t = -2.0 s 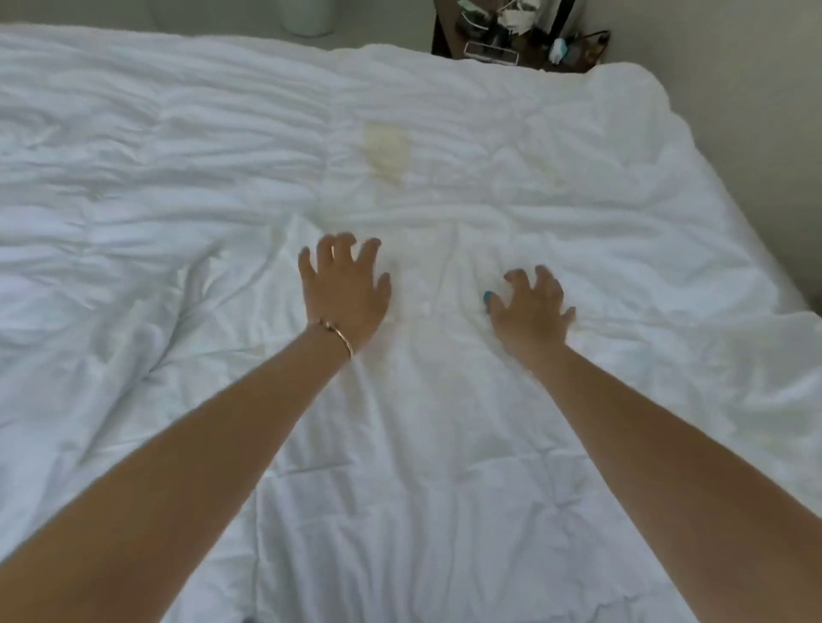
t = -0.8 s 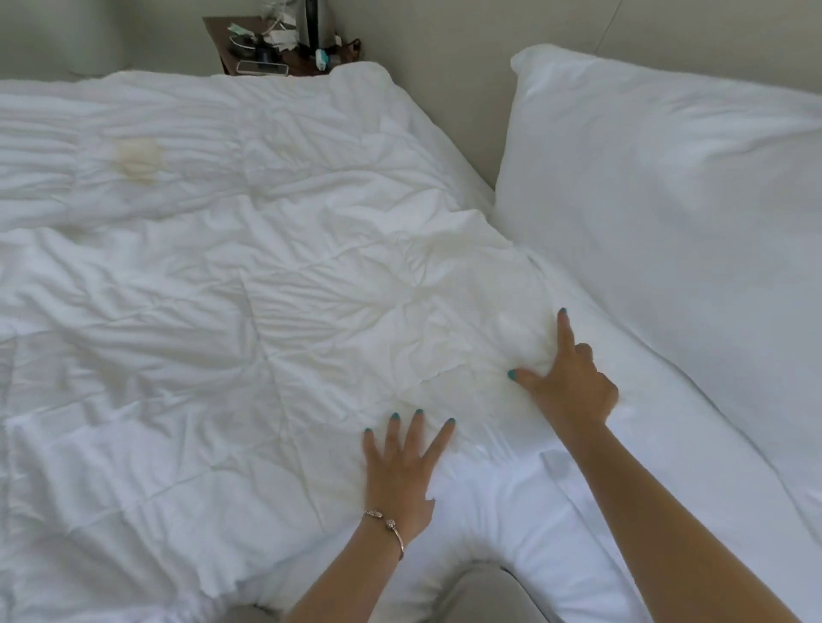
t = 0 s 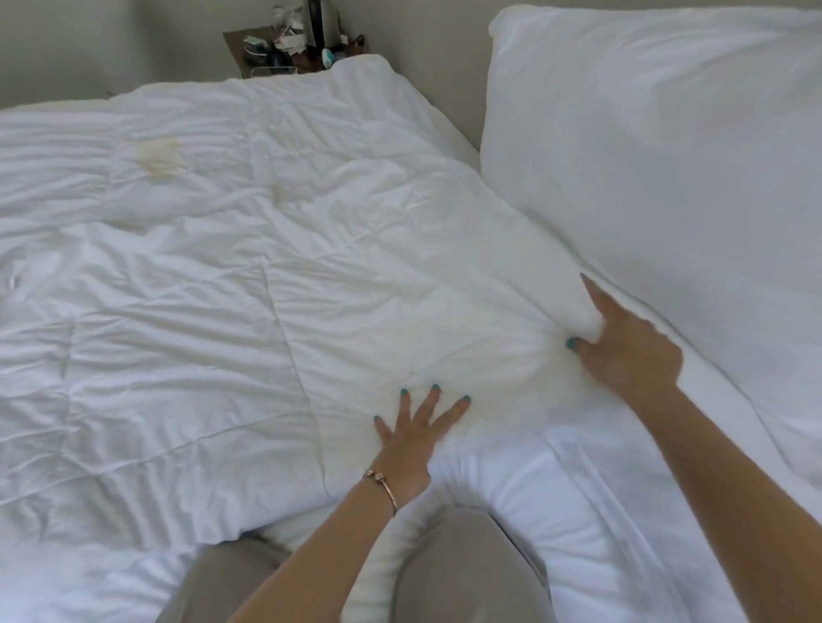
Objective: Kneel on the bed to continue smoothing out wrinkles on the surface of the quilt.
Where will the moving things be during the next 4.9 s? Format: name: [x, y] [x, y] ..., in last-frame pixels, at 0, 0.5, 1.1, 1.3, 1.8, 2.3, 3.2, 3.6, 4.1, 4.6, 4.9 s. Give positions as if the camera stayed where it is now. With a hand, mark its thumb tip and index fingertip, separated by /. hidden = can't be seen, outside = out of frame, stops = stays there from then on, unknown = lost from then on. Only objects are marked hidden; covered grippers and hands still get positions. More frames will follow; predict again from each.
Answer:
white quilt: [180, 283] [124, 279] [88, 286] [88, 286] [88, 286] [88, 286] [41, 314] [47, 312] [10, 293] outside outside
left hand: [399, 456]/[465, 394] [386, 428]/[391, 392] [155, 477]/[138, 418] [31, 477]/[8, 432] [27, 529]/[21, 422] [43, 526]/[30, 425] outside outside outside outside outside
right hand: [570, 338]/[589, 276] [427, 410]/[412, 365] [211, 454]/[195, 418] [63, 463]/[84, 419] [64, 516]/[99, 420] [66, 522]/[102, 423] outside outside outside outside outside

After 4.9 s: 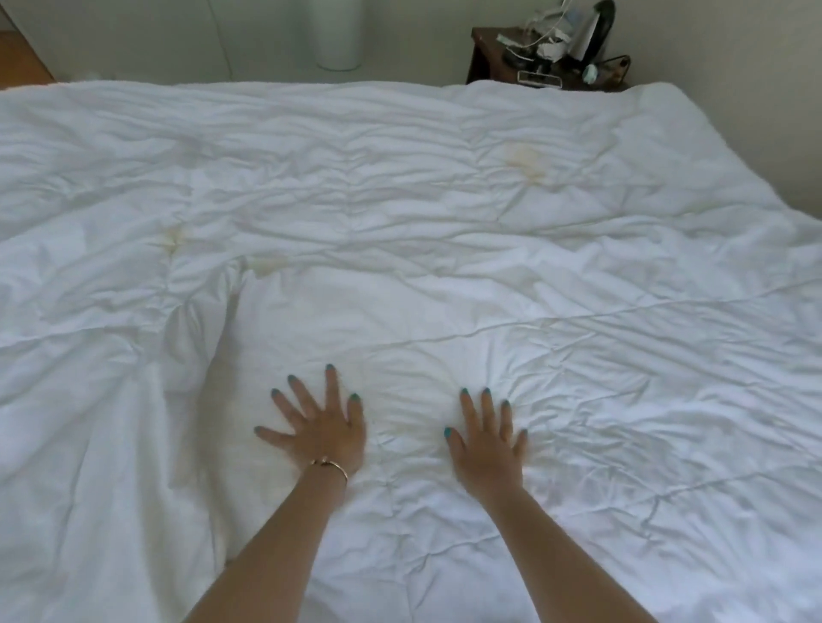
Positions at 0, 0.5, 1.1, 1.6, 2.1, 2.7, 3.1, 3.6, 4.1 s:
white quilt: [366, 263] [361, 266] [350, 285] [358, 266] [316, 273] [338, 277] [347, 272] [339, 282] [309, 285]
left hand: [348, 396]/[322, 365] [402, 557]/[370, 507] outside/[224, 589] outside outside outside [56, 566]/[41, 496] outside outside
right hand: [450, 426]/[467, 388] [449, 536]/[463, 489] outside/[312, 564] [215, 606]/[140, 480] outside [21, 452]/[43, 382] [162, 536]/[205, 446] outside outside

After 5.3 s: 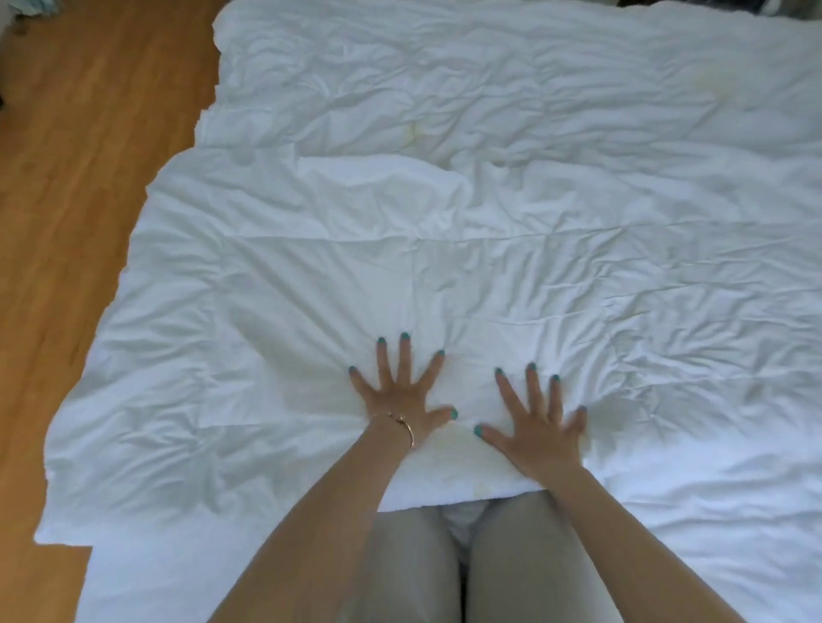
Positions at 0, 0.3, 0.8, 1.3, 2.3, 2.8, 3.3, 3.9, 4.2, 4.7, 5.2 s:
white quilt: [514, 186] [530, 184] [561, 183] stops
left hand: [458, 400]/[441, 344] [451, 455]/[430, 363] [615, 411]/[625, 390] [658, 443]/[608, 369] [615, 457]/[555, 379] [611, 459]/[541, 384] [616, 466]/[572, 398] outside outside/[587, 622] outside outside
right hand: [478, 423]/[505, 369] [507, 440]/[516, 383] [678, 441]/[666, 409] [722, 425]/[753, 367] [633, 446]/[672, 391] [637, 454]/[664, 389] [626, 445]/[665, 390] outside/[683, 578] [641, 622]/[679, 577] [645, 622]/[680, 581] [644, 611]/[679, 575]

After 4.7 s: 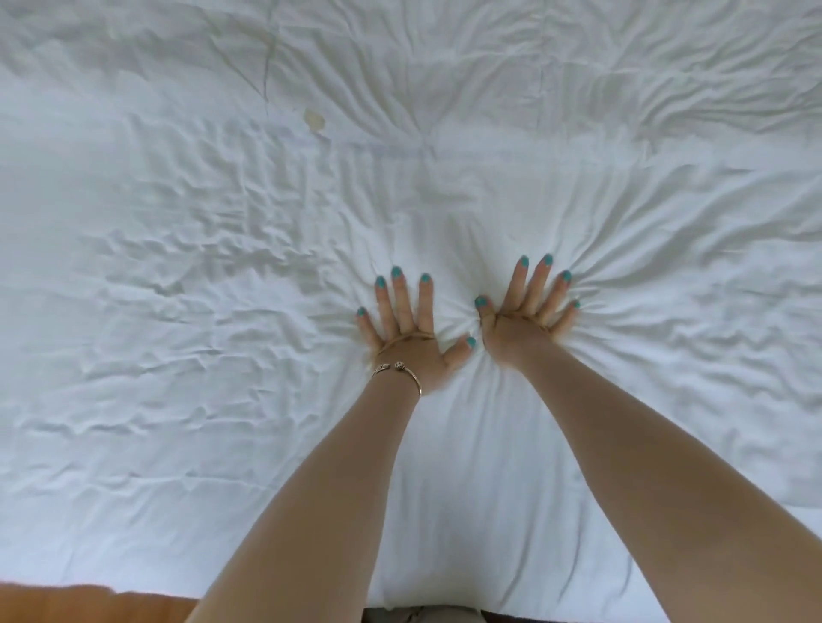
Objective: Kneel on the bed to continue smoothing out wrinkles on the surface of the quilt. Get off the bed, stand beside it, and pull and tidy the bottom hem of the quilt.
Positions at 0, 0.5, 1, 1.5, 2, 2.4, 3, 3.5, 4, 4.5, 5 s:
white quilt: [450, 58] [450, 58] [450, 58] [450, 58] [450, 58] [450, 58] [450, 58] [450, 58] [450, 58] outside outside
left hand: [474, 339]/[421, 273] [488, 361]/[423, 273] [445, 363]/[419, 297] [287, 558]/[319, 491] outside/[46, 574] outside outside outside outside outside outside
right hand: [480, 292]/[528, 260] [488, 291]/[533, 263] [488, 295]/[529, 259] [416, 489]/[478, 431] outside outside/[16, 599] outside outside outside outside outside

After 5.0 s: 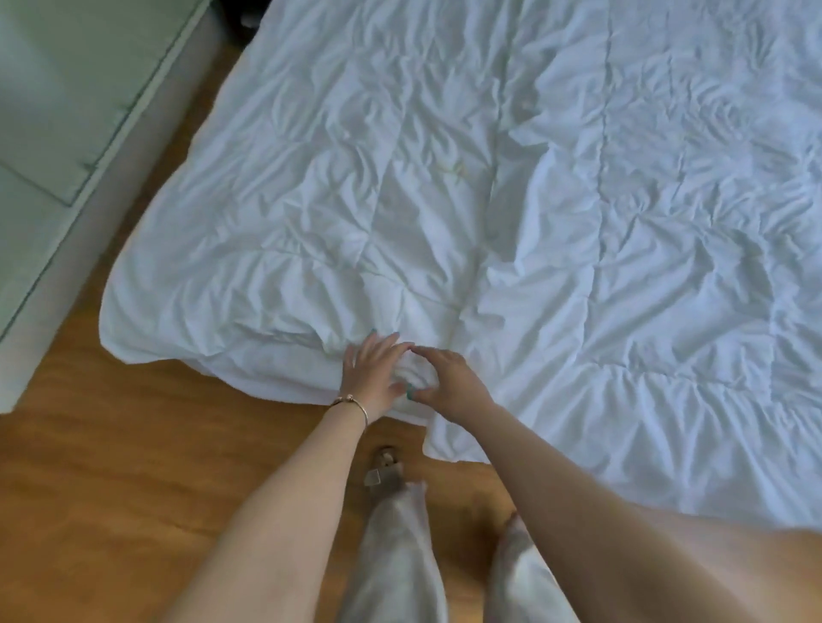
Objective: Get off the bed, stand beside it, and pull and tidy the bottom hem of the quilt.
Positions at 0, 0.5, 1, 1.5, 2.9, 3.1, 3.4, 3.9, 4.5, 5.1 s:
white quilt: [488, 141] [471, 204] [480, 193] [502, 176] [485, 164] [476, 168] [484, 166] [456, 172] [427, 197] [369, 218]
left hand: [406, 379]/[412, 343] [379, 412]/[389, 409] [502, 398]/[494, 351] [544, 419]/[538, 369] [473, 287]/[486, 265] [420, 357]/[426, 331] [337, 404]/[355, 367] [163, 348]/[201, 314] [135, 329]/[161, 319] [133, 273]/[149, 227]
right hand: [409, 390]/[414, 346] [417, 420]/[398, 412] [512, 424]/[518, 385] [610, 456]/[613, 400] [475, 300]/[501, 272] [461, 328]/[488, 301] [382, 389]/[413, 355] [260, 366]/[257, 320] [184, 346]/[194, 320] [115, 304]/[156, 298]

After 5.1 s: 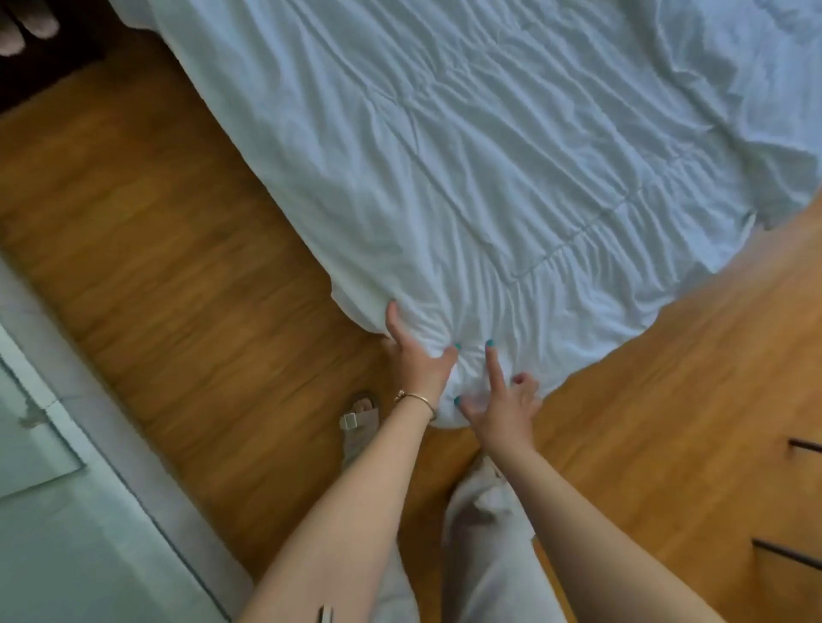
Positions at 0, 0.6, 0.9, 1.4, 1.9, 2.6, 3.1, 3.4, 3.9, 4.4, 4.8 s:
white quilt: [501, 109] [490, 18] outside outside outside outside outside outside outside outside outside
left hand: [456, 347]/[393, 304] [471, 361]/[485, 294] [473, 245]/[471, 227] [638, 135]/[643, 131] outside outside outside outside outside outside/[817, 111] [786, 210]/[789, 161]
right hand: [458, 395]/[491, 344] [486, 383]/[515, 335] [610, 308]/[611, 266] [720, 245]/[719, 177] outside outside outside outside outside outside outside/[807, 123]

